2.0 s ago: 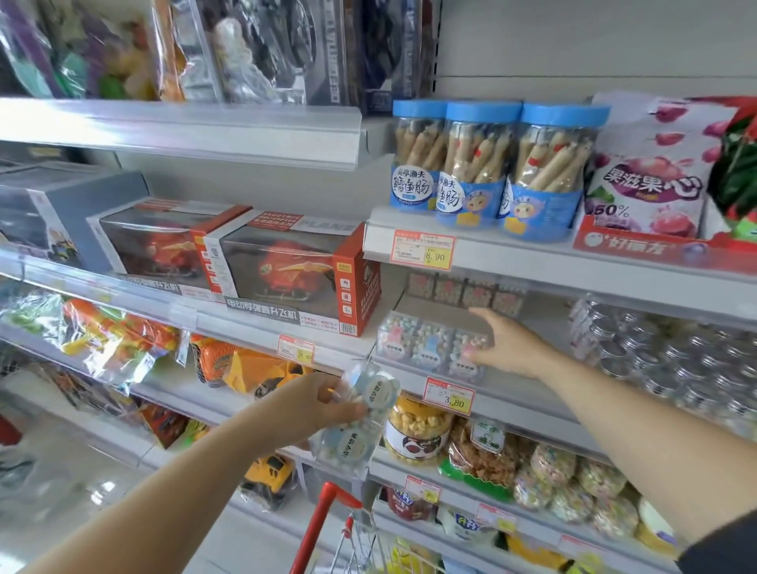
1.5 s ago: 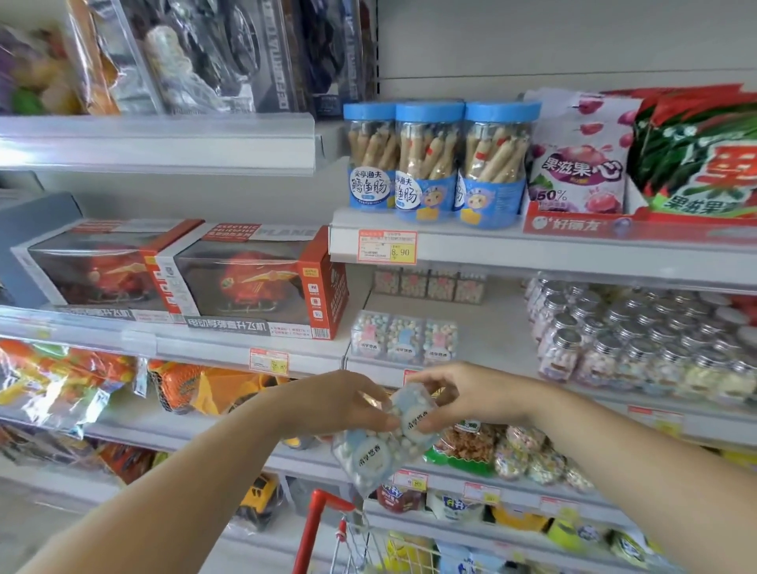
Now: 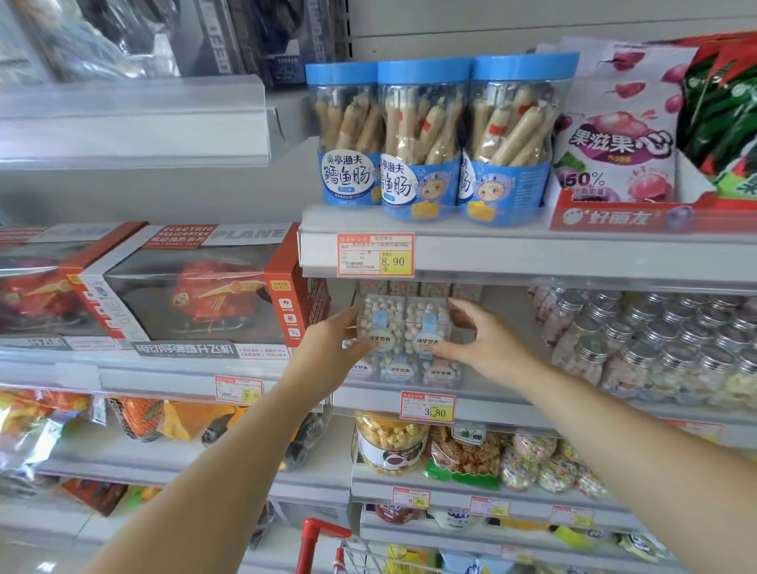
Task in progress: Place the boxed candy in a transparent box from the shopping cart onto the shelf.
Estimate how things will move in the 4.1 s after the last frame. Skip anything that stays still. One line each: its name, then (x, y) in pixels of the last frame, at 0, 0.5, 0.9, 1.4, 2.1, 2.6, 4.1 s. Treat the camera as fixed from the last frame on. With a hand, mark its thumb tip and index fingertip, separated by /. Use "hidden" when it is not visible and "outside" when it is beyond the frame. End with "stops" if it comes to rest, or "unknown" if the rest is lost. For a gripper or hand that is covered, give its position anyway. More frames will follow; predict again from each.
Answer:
left hand: (376, 342)/(360, 300) (373, 357)/(355, 312) (366, 361)/(361, 321) (362, 357)/(359, 319) (355, 372)/(346, 323) (365, 498)/(389, 475) outside
right hand: (429, 351)/(444, 300) (431, 374)/(438, 329) (437, 376)/(438, 336) (439, 380)/(441, 343) (445, 396)/(455, 347) (479, 528)/(470, 498) outside

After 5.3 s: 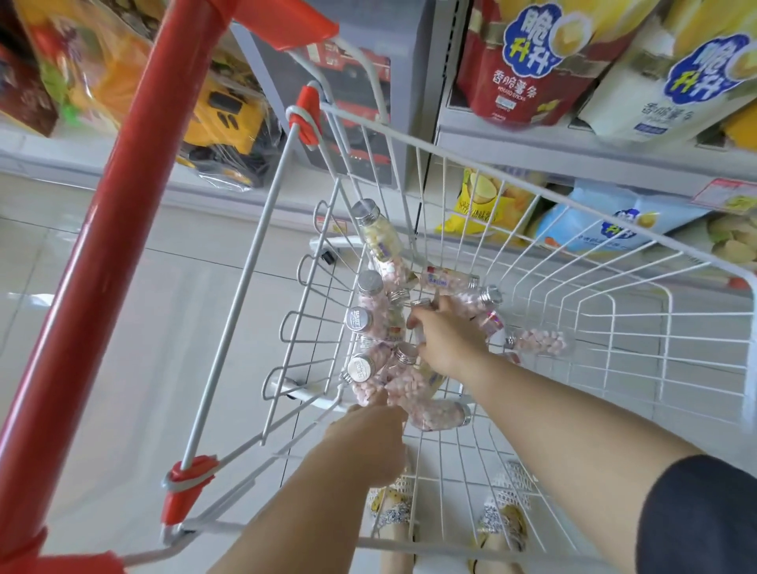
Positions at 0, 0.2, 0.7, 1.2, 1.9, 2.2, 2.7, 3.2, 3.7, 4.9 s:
small silver-lidded jar of pastel candy: (421, 322) (452, 332) hidden hidden hidden hidden hidden hidden hidden hidden
left hand: (394, 442)/(408, 412) (407, 435)/(429, 405) outside unknown
right hand: (428, 345)/(411, 326) (444, 359)/(440, 324) outside/(719, 149) unknown

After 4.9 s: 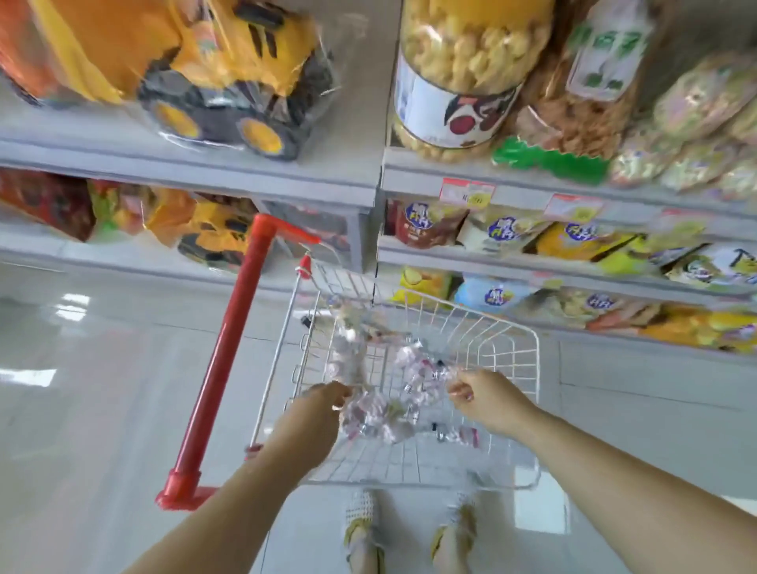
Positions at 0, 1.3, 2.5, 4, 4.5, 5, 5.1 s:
small silver-lidded jar of pastel candy: hidden hidden (362, 379) (704, 343) hidden hidden hidden
left hand: (320, 412)/(351, 391) (354, 426)/(365, 408) (345, 424)/(349, 406) (597, 350)/(696, 264) unknown
right hand: (455, 400)/(450, 402) (337, 390)/(355, 381) (356, 395)/(368, 378) (678, 322)/(622, 304) unknown

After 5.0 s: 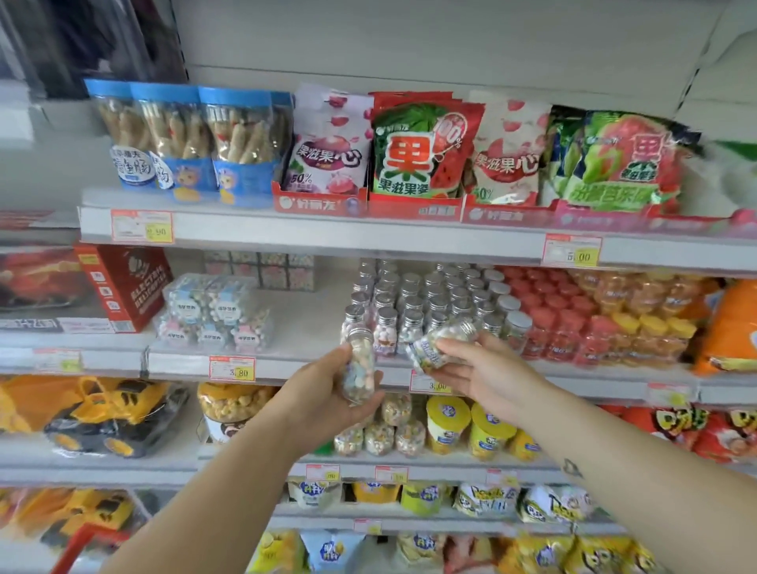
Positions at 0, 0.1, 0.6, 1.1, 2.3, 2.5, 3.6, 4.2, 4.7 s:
small silver-lidded jar of pastel candy: (441, 344) (440, 342) (434, 265) (413, 259) (429, 248) (430, 257) hidden hidden hidden
small silver-lidded jar of pastel candy: (358, 366) (362, 359) (352, 280) (344, 263) (362, 280) (364, 280) hidden hidden hidden
left hand: (353, 352)/(371, 361) (356, 344)/(374, 351) (359, 280)/(344, 256) (355, 269)/(339, 237) (379, 277)/(378, 260) (378, 277)/(380, 261) (412, 267)/(411, 256) (414, 268)/(413, 267) (409, 259)/(412, 259)
right hand: (431, 349)/(448, 333) (436, 343)/(439, 337) (437, 261)/(446, 262) (409, 266)/(409, 254) (426, 242)/(431, 250) (431, 257)/(426, 252) (423, 270)/(426, 272) (426, 276)/(423, 266) (428, 262)/(426, 270)

